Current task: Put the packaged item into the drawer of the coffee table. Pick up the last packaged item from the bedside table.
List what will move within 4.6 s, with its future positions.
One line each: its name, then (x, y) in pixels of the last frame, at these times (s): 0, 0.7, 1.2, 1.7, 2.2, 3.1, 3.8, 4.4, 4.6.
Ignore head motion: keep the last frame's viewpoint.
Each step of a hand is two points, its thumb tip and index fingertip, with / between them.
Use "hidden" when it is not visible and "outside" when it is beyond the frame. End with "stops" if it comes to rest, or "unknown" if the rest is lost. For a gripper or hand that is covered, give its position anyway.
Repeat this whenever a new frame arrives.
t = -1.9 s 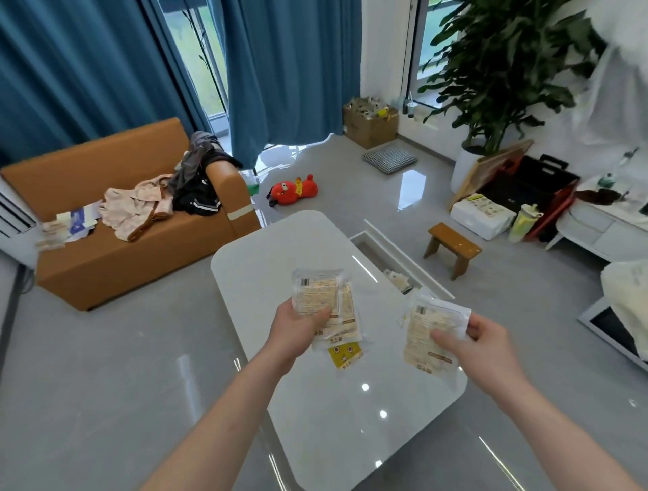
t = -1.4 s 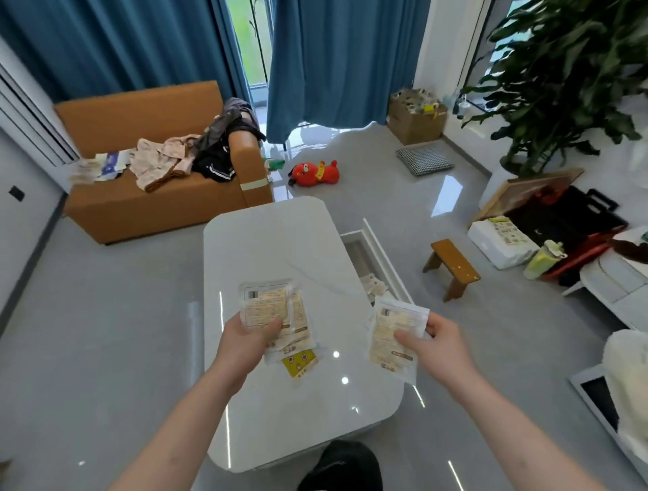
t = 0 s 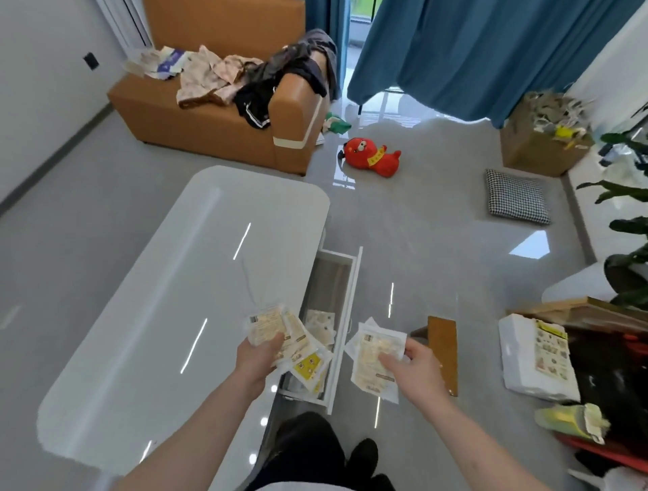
bunch of beige and yellow packets: (290, 342) (321, 306) (328, 272) (327, 267) (332, 275) (323, 275) stops
bunch of beige packets: (376, 359) (365, 303) (367, 294) (367, 294) (368, 292) (340, 279) (335, 271) (335, 277) (335, 277)
left hand: (283, 338)/(279, 332) (323, 295)/(318, 295) (332, 269)/(326, 271) (328, 264)/(324, 263) (330, 270)/(331, 276) (303, 277)/(286, 255) (302, 279)/(284, 254) (300, 277)/(287, 256) (298, 293)/(295, 282)
right hand: (383, 353)/(382, 341) (367, 295)/(367, 289) (369, 287)/(369, 281) (369, 285)/(370, 279) (371, 283)/(371, 277) (348, 271)/(344, 270) (341, 265)/(338, 266) (340, 283)/(343, 271) (346, 290)/(347, 276)

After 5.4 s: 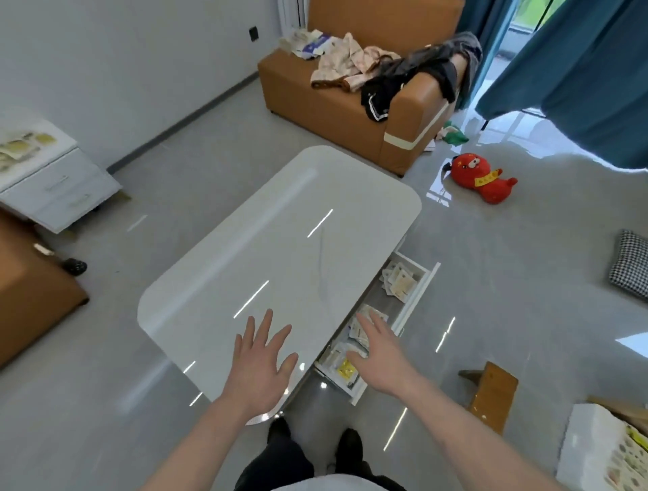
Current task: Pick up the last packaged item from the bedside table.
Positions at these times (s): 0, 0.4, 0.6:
left hand: (293, 353)/(288, 323) (149, 346)/(145, 312) (34, 348)/(39, 313)
right hand: (348, 350)/(358, 311) (209, 335)/(224, 291) (118, 331)/(140, 285)

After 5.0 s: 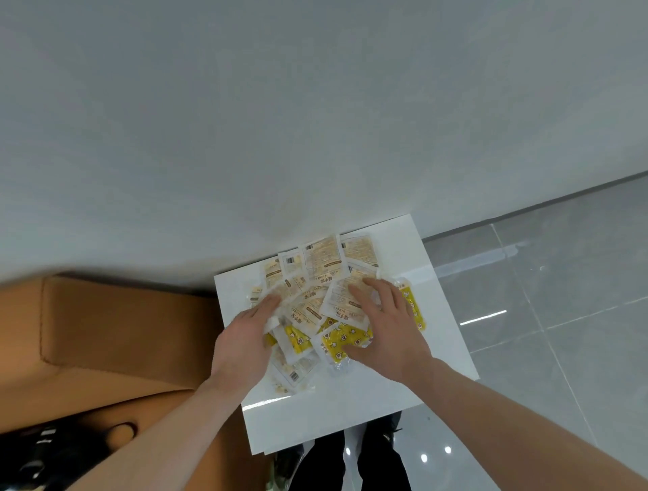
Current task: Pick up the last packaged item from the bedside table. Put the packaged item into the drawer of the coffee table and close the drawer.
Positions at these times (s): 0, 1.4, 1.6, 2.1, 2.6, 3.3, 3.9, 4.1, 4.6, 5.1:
bunch of beige and yellow packets: (287, 294) (330, 268) (333, 267) (339, 264) (326, 271) (327, 452) outside hidden hidden hidden
bunch of beige packets: (347, 301) (402, 288) (406, 299) (404, 299) (417, 304) outside hidden hidden hidden hidden
left hand: (261, 332)/(275, 290) (332, 256)/(324, 258) (337, 254)/(318, 260) (346, 253)/(331, 255) (327, 262)/(323, 268) (331, 450)/(319, 412) unknown
right hand: (341, 345)/(353, 287) (408, 296)/(409, 295) (411, 309)/(418, 305) (405, 305)/(415, 294) (425, 316)/(434, 306) outside unknown

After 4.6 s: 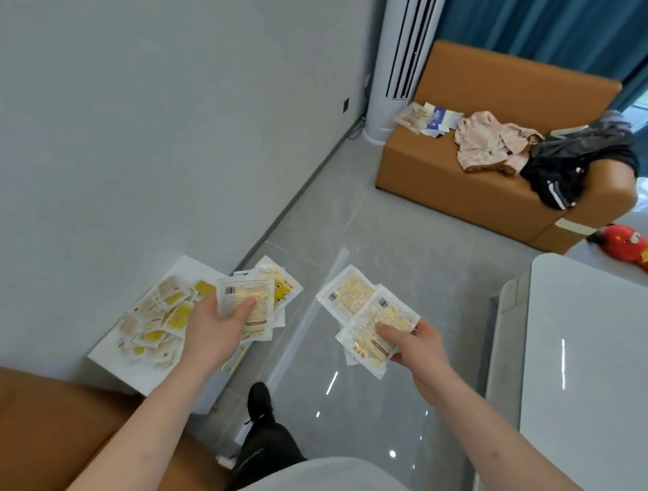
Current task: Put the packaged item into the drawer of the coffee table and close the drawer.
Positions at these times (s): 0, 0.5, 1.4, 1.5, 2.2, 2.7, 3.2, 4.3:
bunch of beige and yellow packets: (254, 303) (324, 351) outside outside outside outside outside outside
bunch of beige packets: (368, 319) (501, 430) outside outside outside outside outside outside
left hand: (251, 296)/(248, 291) (349, 370)/(343, 358) outside outside outside outside outside outside
right hand: (378, 331)/(381, 316) (513, 453)/(518, 434) outside outside outside outside outside outside

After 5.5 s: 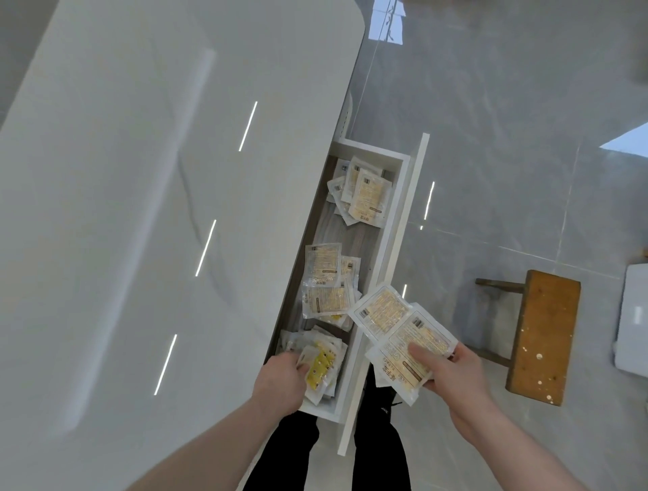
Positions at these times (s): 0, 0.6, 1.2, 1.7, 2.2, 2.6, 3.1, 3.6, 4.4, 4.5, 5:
bunch of beige and yellow packets: (313, 362) (287, 348) (287, 348) (287, 348) (287, 348) (287, 348) (287, 348) (287, 348) (287, 348) (287, 348) hidden
bunch of beige packets: (403, 339) (403, 311) (363, 224) (359, 228) (350, 272) (356, 228) (370, 187) stops
left hand: (305, 360)/(300, 372) (329, 284)/(331, 258) (289, 224)/(263, 153) (288, 225)/(264, 152) (289, 225)/(265, 151) (290, 224)/(265, 150) (288, 223)/(265, 148) (263, 271)/(259, 233) unknown
right hand: (411, 349)/(414, 335) (410, 317)/(416, 304) (365, 221)/(374, 220) (363, 218)/(372, 207) (363, 270)/(361, 256) (372, 207)/(383, 200) (366, 211)/(381, 186) (381, 294)/(401, 248) unknown

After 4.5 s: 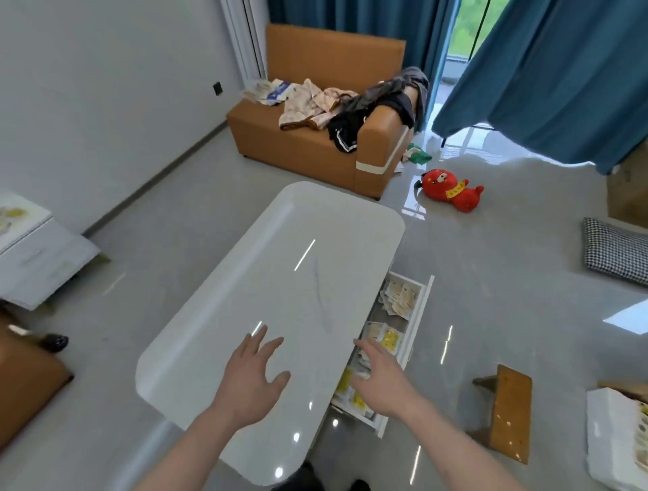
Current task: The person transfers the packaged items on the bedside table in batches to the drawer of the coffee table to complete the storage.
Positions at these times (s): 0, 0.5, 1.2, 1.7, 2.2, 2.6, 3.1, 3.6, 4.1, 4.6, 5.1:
left hand: (288, 368)/(280, 333) (97, 394)/(95, 357) outside outside outside outside outside outside outside outside outside
right hand: (351, 372)/(356, 336) (176, 371)/(188, 332) outside/(7, 269) outside outside outside outside outside outside outside outside

